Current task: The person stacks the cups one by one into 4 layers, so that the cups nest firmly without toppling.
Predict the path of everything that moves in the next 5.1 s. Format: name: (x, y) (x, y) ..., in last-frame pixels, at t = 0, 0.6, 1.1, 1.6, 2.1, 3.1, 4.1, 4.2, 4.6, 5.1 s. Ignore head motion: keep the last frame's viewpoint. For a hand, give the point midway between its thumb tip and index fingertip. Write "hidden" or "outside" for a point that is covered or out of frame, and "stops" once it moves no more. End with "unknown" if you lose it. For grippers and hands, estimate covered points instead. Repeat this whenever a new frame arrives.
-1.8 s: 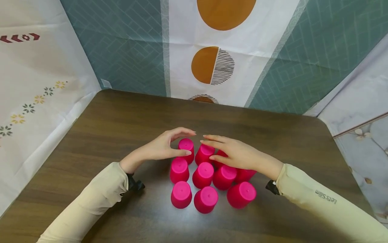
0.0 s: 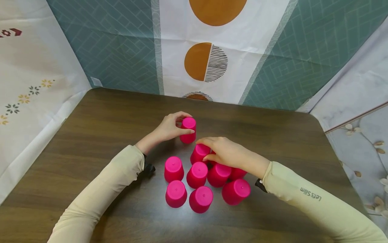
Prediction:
pink plastic cup: (199, 153) (199, 154) (201, 146) (204, 132) (198, 133) (202, 138) stops
pink plastic cup: (174, 169) (174, 169) (174, 169) (174, 169) (172, 170) (172, 164) (206, 131) (212, 129) (228, 122) (225, 127)
pink plastic cup: (218, 153) (218, 153) (218, 153) (218, 153) (218, 153) (218, 153) (219, 153) (221, 153) (230, 155) (251, 156)
left hand: (190, 125) (188, 128) (176, 131) (168, 159) (168, 165) (171, 159) (204, 128) (211, 125) (229, 120) (226, 124)
right hand: (198, 153) (198, 154) (204, 143) (208, 127) (203, 129) (213, 131) (220, 152) (222, 152) (235, 157) (259, 159)

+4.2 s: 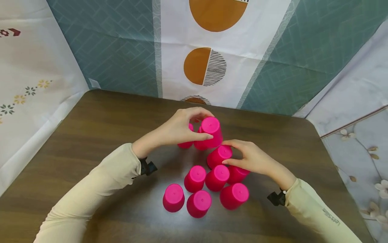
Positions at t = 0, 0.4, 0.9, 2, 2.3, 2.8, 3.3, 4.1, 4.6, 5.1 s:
pink plastic cup: (211, 132) (227, 126) (224, 131) (223, 140) stops
pink plastic cup: (219, 156) (229, 158) (250, 159) (260, 148) (261, 147) (255, 146) (244, 144) (238, 143) stops
left hand: (210, 128) (228, 123) (225, 128) (224, 137) (222, 136) (223, 136) (224, 134) (176, 182) (181, 196) (177, 200)
right hand: (221, 155) (233, 160) (258, 163) (270, 149) (272, 148) (261, 143) (248, 140) (240, 139) (238, 138) (242, 137)

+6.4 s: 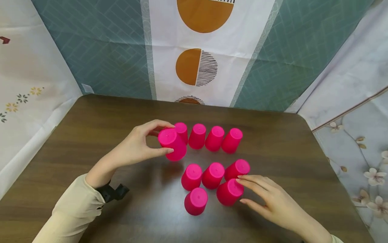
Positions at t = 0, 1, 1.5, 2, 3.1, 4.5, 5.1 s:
pink plastic cup: (173, 144) (189, 116) stops
pink plastic cup: (230, 192) (230, 192) (229, 191) (229, 191) (232, 193) (226, 122) (216, 118)
left hand: (170, 141) (189, 110) (190, 110) (192, 111) (181, 120) (196, 174) (196, 176)
right hand: (237, 193) (230, 188) (229, 190) (229, 189) (232, 192) (230, 118) (217, 112)

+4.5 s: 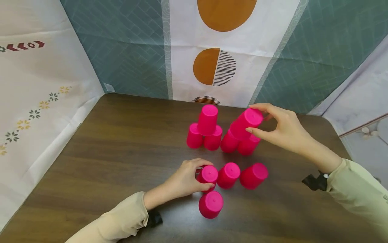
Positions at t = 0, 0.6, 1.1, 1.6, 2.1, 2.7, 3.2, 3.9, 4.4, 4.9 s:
pink plastic cup: (246, 124) (233, 120) (227, 122) (225, 123) (224, 123) (233, 122) stops
pink plastic cup: (207, 178) (207, 178) (207, 178) (207, 178) (207, 178) (207, 178) (208, 172) (230, 142) (255, 130) (261, 125)
left hand: (212, 177) (211, 178) (210, 179) (210, 179) (210, 179) (211, 179) (210, 170) (228, 142) (258, 128) (267, 123)
right hand: (249, 120) (235, 113) (230, 116) (228, 117) (227, 116) (237, 117) (247, 142) (252, 174) (254, 178) (254, 178)

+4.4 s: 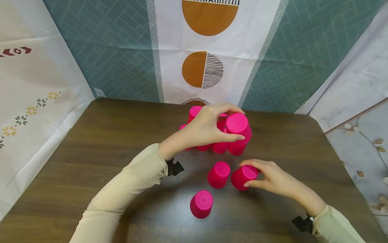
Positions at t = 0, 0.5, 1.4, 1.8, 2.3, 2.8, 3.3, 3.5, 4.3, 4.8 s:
pink plastic cup: (238, 128) (246, 124) (241, 123) (238, 123) (239, 123) (238, 123) (235, 126) stops
pink plastic cup: (244, 177) (245, 177) (245, 177) (245, 176) (245, 177) (244, 177) (244, 178) (244, 178) (256, 161) (263, 115)
left hand: (241, 126) (251, 121) (245, 121) (243, 119) (243, 119) (243, 118) (235, 152) (217, 179) (206, 208) (197, 211)
right hand: (242, 176) (242, 176) (241, 176) (241, 176) (241, 176) (241, 177) (240, 176) (240, 177) (255, 162) (263, 115)

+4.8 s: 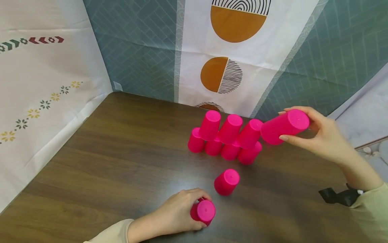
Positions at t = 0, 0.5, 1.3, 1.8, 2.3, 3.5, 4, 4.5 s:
pink plastic cup: (284, 127) (264, 107) (253, 109) stops
pink plastic cup: (203, 212) (203, 212) (203, 212) (203, 212) (204, 212) (218, 111) (219, 100) (228, 101)
left hand: (207, 215) (206, 216) (206, 216) (206, 216) (208, 214) (216, 107) (216, 92) (231, 92)
right hand: (283, 126) (264, 101) (253, 105) (252, 105) (264, 106) (231, 175) (223, 181) (225, 184)

